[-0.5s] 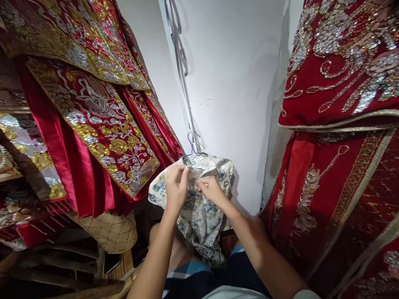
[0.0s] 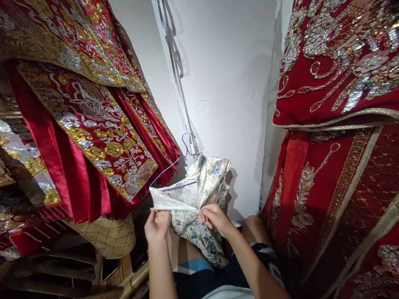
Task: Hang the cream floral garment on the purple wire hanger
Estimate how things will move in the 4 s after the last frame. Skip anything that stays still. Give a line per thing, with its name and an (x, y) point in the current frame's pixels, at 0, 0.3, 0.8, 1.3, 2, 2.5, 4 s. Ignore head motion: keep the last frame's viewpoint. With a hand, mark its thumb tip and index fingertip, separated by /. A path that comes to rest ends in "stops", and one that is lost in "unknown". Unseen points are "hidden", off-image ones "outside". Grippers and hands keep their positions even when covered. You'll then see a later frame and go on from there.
cream floral garment: (199, 203) (214, 208) (220, 235) (215, 225) (203, 207) (204, 209) (204, 197)
purple wire hanger: (182, 169) (182, 169) (182, 169) (182, 169) (182, 169) (182, 169) (187, 155)
left hand: (156, 201)/(162, 204) (190, 202)/(194, 208) (209, 201)/(208, 187) (194, 226)/(184, 236) (165, 195)/(168, 198) (170, 173)/(175, 170) (166, 172)/(168, 172)
right hand: (200, 213)/(204, 224) (212, 213)/(218, 228) (214, 206)/(210, 209) (217, 194)/(207, 191) (216, 174)/(223, 180) (215, 176)/(219, 182) (230, 150)/(224, 150)

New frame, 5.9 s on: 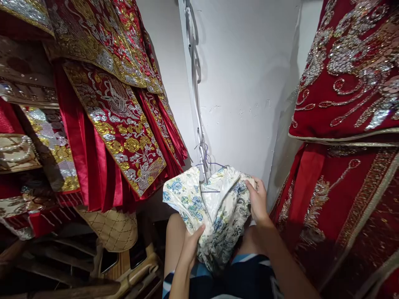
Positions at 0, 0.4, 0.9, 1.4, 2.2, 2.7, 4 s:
cream floral garment: (211, 212) (204, 209) (202, 210) (201, 209) (205, 204) (203, 205) (209, 209)
left hand: (203, 223)/(192, 211) (206, 227)/(199, 215) (208, 230)/(202, 219) (212, 233)/(205, 218) (212, 233)/(207, 224) (214, 234)/(215, 240) (180, 204)/(178, 210)
right hand: (245, 181)/(247, 178) (206, 228)/(218, 236) (212, 221)/(216, 234) (214, 220)/(219, 231) (209, 228)/(208, 236) (214, 176)/(211, 181) (222, 205)/(223, 212)

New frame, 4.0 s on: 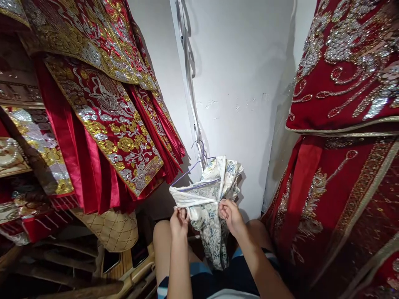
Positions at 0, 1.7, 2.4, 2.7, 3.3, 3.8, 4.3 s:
cream floral garment: (209, 206) (207, 224) (208, 229) (209, 228) (207, 224) stops
left hand: (179, 202)/(178, 209) (182, 233)/(177, 234) (191, 232)/(192, 254) (177, 241)/(177, 244) (167, 213)/(166, 217) (160, 216)/(164, 214) (179, 180)/(185, 177)
right hand: (222, 201)/(223, 209) (214, 184)/(209, 180) (214, 189)/(208, 184) (226, 190)/(224, 191) (222, 195)/(222, 195) (225, 197)/(223, 196) (220, 198)/(222, 198)

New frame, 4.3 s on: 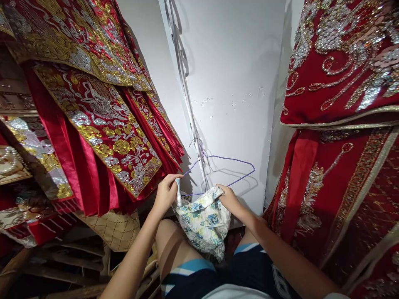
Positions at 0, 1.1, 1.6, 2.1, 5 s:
cream floral garment: (204, 221) (201, 215) (202, 216) (207, 220) (193, 201)
left hand: (176, 180)/(183, 176) (160, 184)/(163, 185) (164, 186)/(166, 190) (184, 174)/(186, 170) unknown
right hand: (219, 196)/(220, 196) (223, 195)/(222, 194) (221, 197)/(219, 195) (215, 199)/(216, 198) (223, 224)/(210, 219)

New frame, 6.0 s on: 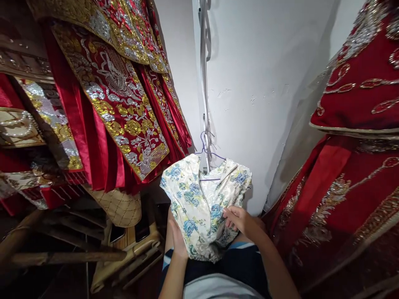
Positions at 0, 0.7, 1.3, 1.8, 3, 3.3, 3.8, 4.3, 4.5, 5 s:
cream floral garment: (204, 203) (203, 200) (209, 196) (203, 193) (207, 193) (214, 203) (225, 221) (225, 225) (216, 216) (211, 209)
right hand: (222, 209)/(224, 220) (214, 217)/(222, 228) (207, 215)/(209, 229) (212, 164)/(210, 171) (211, 198)/(212, 207) (223, 211)/(227, 223) (227, 194)/(214, 204) unknown

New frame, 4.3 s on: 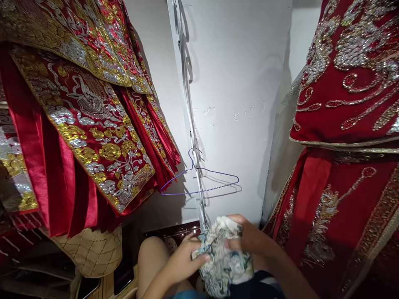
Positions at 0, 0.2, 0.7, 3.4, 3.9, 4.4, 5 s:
cream floral garment: (224, 257) (213, 247) (207, 237) (184, 258) (201, 227) (197, 221) (196, 220)
left hand: (210, 254)/(207, 262) (189, 249)/(181, 258) (183, 248)/(180, 249) unknown

